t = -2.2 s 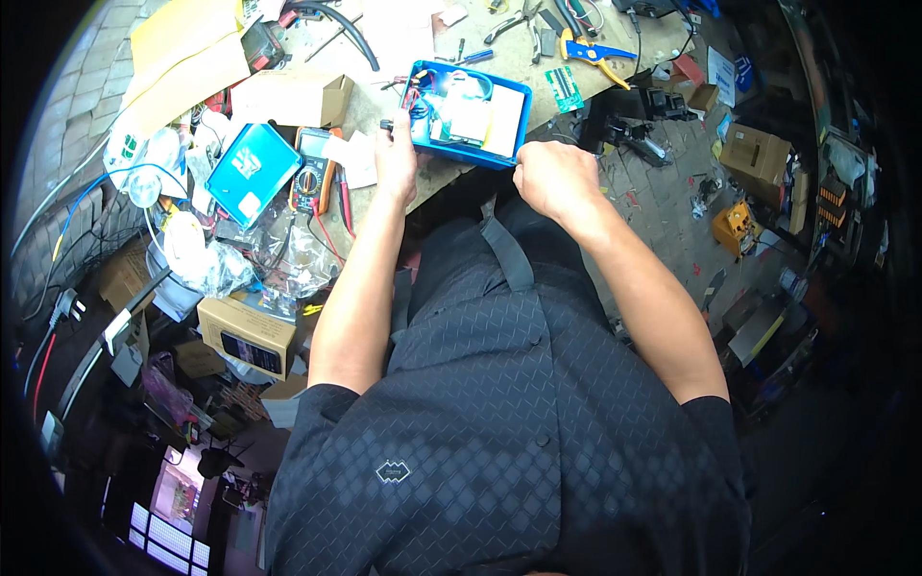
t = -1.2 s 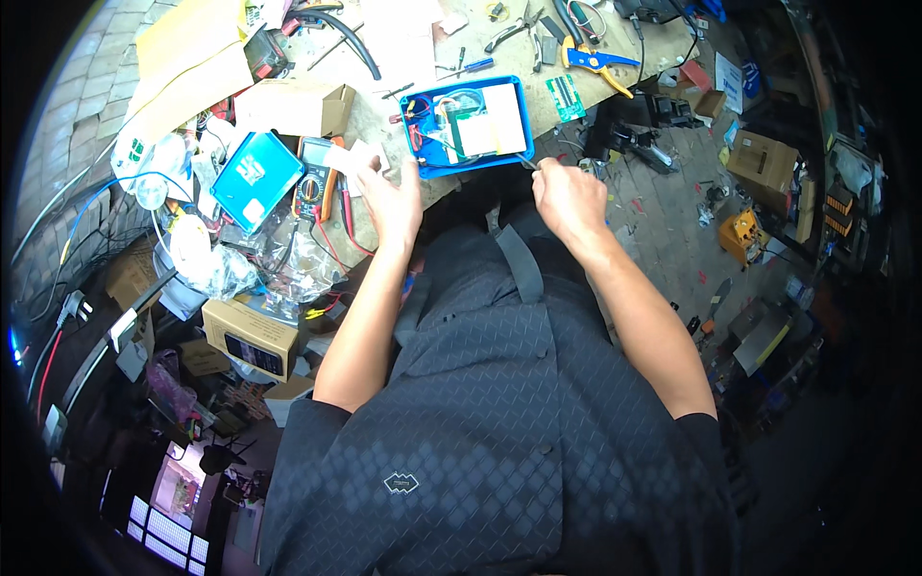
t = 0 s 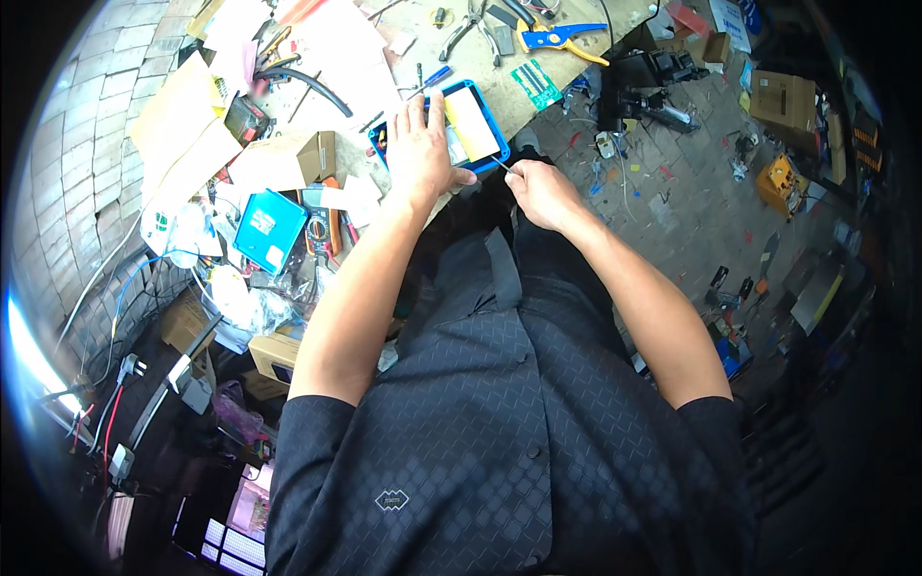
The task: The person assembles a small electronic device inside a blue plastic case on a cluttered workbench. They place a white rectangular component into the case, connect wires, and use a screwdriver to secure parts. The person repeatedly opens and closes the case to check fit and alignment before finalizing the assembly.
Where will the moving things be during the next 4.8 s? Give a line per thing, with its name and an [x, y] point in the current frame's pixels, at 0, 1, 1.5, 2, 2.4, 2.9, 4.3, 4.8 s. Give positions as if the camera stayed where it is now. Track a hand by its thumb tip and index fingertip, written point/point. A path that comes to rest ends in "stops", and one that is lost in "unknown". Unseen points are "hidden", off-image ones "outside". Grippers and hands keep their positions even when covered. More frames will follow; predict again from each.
blue plastic case with electronics: [444, 134] [444, 132] [445, 132] [445, 131] [442, 134] [444, 137] [463, 114] [461, 121]
red-handled screwdriver: [386, 7] [386, 7] [386, 7] [386, 7] [386, 7] [386, 7] [386, 7] [439, 18]
slim metal screwdriver: [511, 171] [511, 174] [510, 173] [508, 170] [514, 146] [508, 143] outside hidden
left hand: [468, 179]/[434, 92] [468, 181]/[433, 92] [465, 181]/[431, 94] [465, 179]/[433, 92] [469, 175]/[439, 91] [474, 175]/[444, 92] [470, 102]/[458, 71] [462, 114]/[446, 88]
right hand: [511, 175]/[521, 185] [514, 179]/[515, 181] [513, 179]/[512, 181] [514, 176]/[526, 181] [526, 161]/[527, 160] [516, 151]/[521, 149] outside outside

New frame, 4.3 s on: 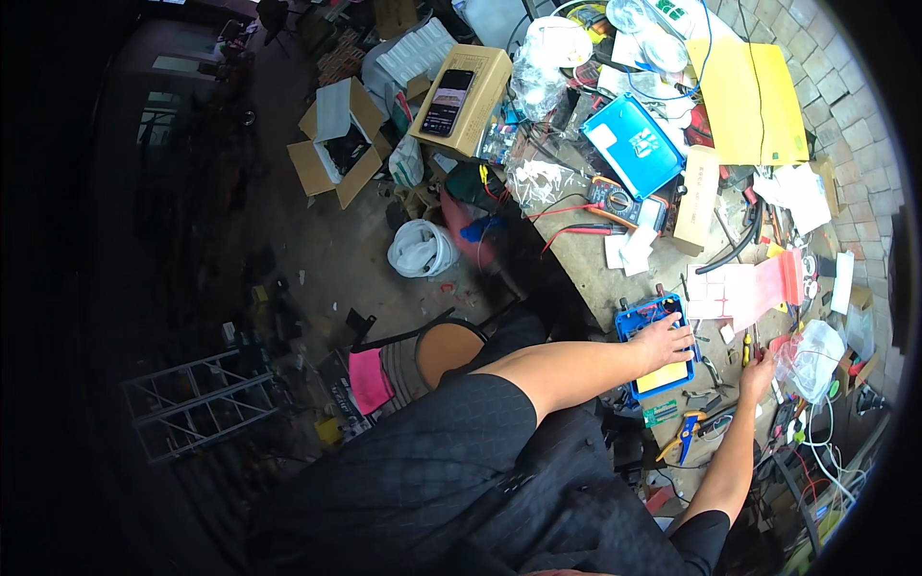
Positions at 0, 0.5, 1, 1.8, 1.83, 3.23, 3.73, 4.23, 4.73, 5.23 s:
red-handled screwdriver: [730, 360] [717, 393] [700, 428] [636, 410] [634, 406] [633, 410] [628, 406] [629, 405] [641, 400] [651, 421]
left hand: [663, 357]/[688, 354] [658, 351]/[681, 346] [615, 359]/[684, 347] [619, 360]/[685, 348] [618, 361]/[685, 348] [616, 366]/[685, 348] [614, 363]/[683, 345] [614, 363]/[683, 346] [624, 358]/[685, 347] [636, 364]/[690, 356]
right hand: [757, 358]/[765, 349] [759, 368]/[766, 372] [689, 437]/[695, 430] [630, 415]/[630, 417] [629, 412]/[630, 413] [629, 408]/[630, 416] [629, 407]/[629, 411] [629, 408]/[629, 413] [639, 401]/[639, 403] [649, 417]/[654, 428]

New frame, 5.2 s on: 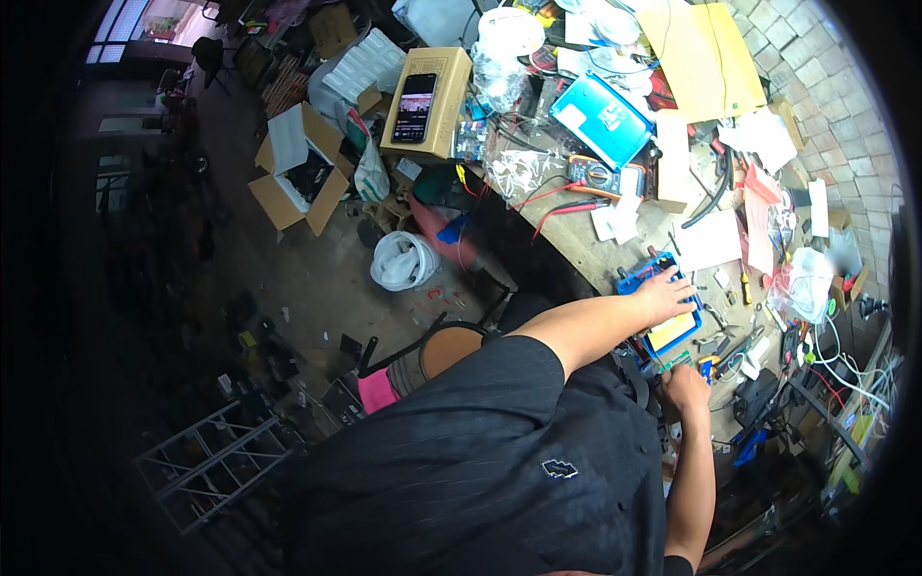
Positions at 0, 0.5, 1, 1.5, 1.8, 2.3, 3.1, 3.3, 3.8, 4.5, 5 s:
red-handled screwdriver: [671, 374] [662, 366] [656, 353] [646, 365] [633, 356] [630, 352] [620, 347] [619, 345] [613, 331] stops
left hand: [642, 326]/[691, 306] [667, 316]/[693, 302] [648, 318]/[685, 291] [647, 322]/[691, 299] [639, 320]/[690, 300] [618, 310]/[683, 284] [615, 293]/[682, 277] unknown
right hand: [668, 372]/[675, 381] [656, 359]/[662, 368] [648, 352]/[655, 354] [648, 349]/[638, 355] [640, 339]/[632, 341] [634, 338]/[627, 333] [620, 330]/[611, 333] [618, 328]/[611, 336] stops

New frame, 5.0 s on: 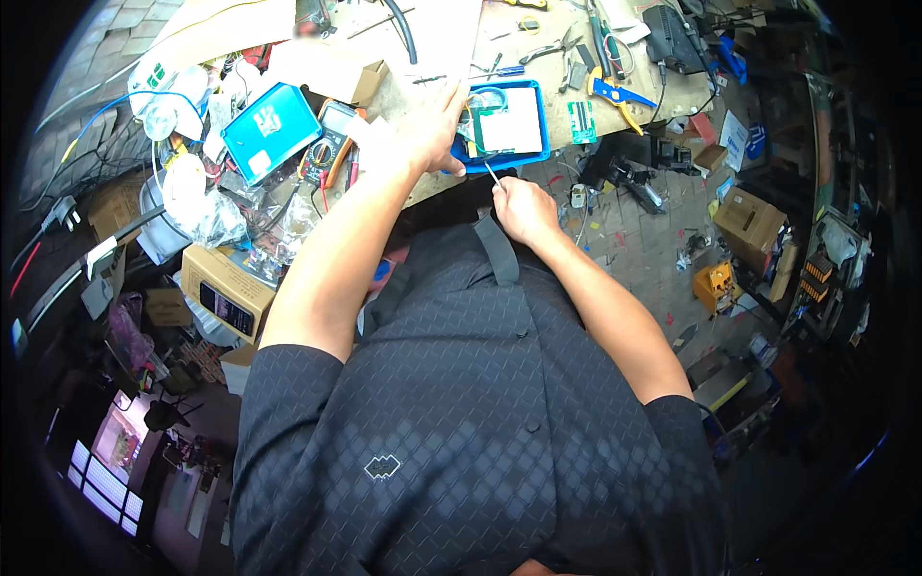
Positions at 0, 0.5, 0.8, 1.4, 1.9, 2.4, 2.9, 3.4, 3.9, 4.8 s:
red-handled screwdriver: [500, 187] [567, 131] [542, 76] [529, 63] [504, 72] [517, 76] [527, 78] stops
left hand: [454, 168]/[463, 84] [460, 167]/[454, 84] [450, 157]/[409, 155] [429, 128]/[416, 135] [428, 115]/[418, 120] [425, 126]/[420, 126] [425, 129]/[425, 121] [422, 133]/[424, 126] [416, 138]/[421, 128] [414, 140]/[420, 132]
right hand: [497, 188]/[503, 197] [561, 133]/[568, 135] [545, 78]/[550, 78] [537, 71]/[547, 68] [508, 80]/[517, 78] [525, 80]/[537, 80] [529, 84]/[548, 76] [531, 84]/[548, 80] stops

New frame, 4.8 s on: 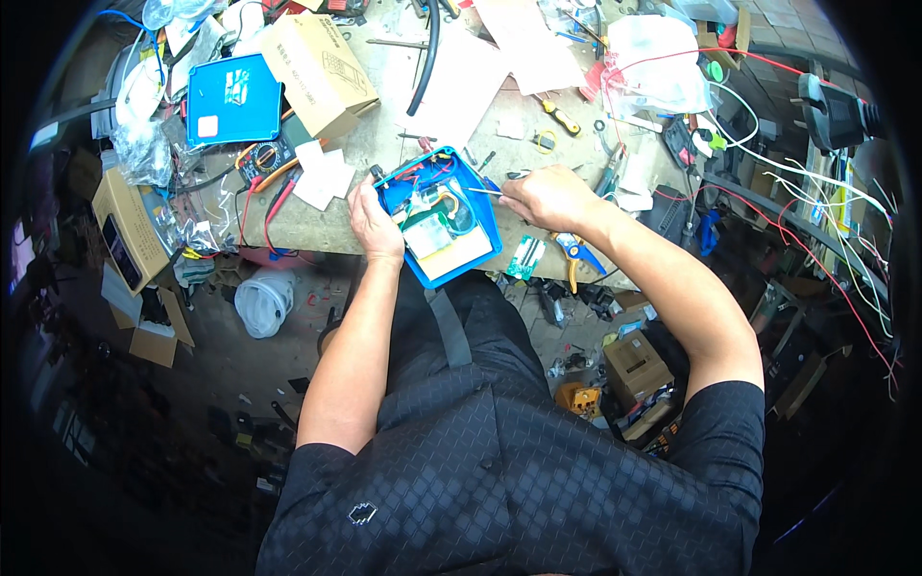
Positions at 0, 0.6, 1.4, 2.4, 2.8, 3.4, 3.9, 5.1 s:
red-handled screwdriver: [504, 194] [505, 194] [504, 194] [497, 200] [483, 190] [489, 185] [497, 185] [535, 145]
left hand: [363, 187]/[375, 175] [362, 187]/[374, 176] [362, 187]/[374, 176] [357, 185]/[372, 171] [365, 181]/[377, 169] [378, 179]/[387, 167] stops
right hand: [505, 203]/[517, 201] [506, 201]/[517, 198] [506, 201]/[517, 200] [505, 217]/[510, 217] [493, 210]/[499, 213] [504, 194]/[511, 195] [501, 193]/[520, 193] [535, 160]/[550, 157]

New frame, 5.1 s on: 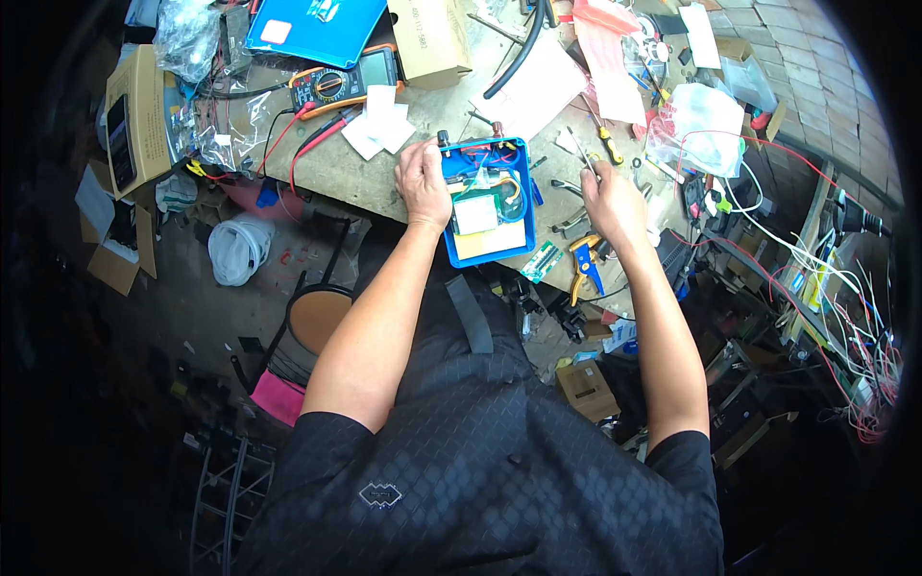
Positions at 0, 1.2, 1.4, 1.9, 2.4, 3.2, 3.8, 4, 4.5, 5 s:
blue plastic case with electronics: [486, 202] [482, 157] [481, 156] [478, 153] [478, 152] [477, 144] [477, 138] [477, 137] [480, 140] hidden
left hand: [432, 150]/[439, 141] [438, 130]/[453, 104] [437, 118]/[451, 95] [436, 100]/[456, 82] [439, 96]/[457, 78] [441, 83]/[452, 66] stops
right hand: [585, 176]/[594, 177] [500, 195]/[536, 170] [498, 197]/[517, 184] [494, 186]/[506, 182] [483, 194]/[485, 192] [468, 173]/[464, 167] [471, 181]/[472, 155] [468, 190]/[473, 154] [464, 199]/[477, 157] [468, 205]/[481, 168]

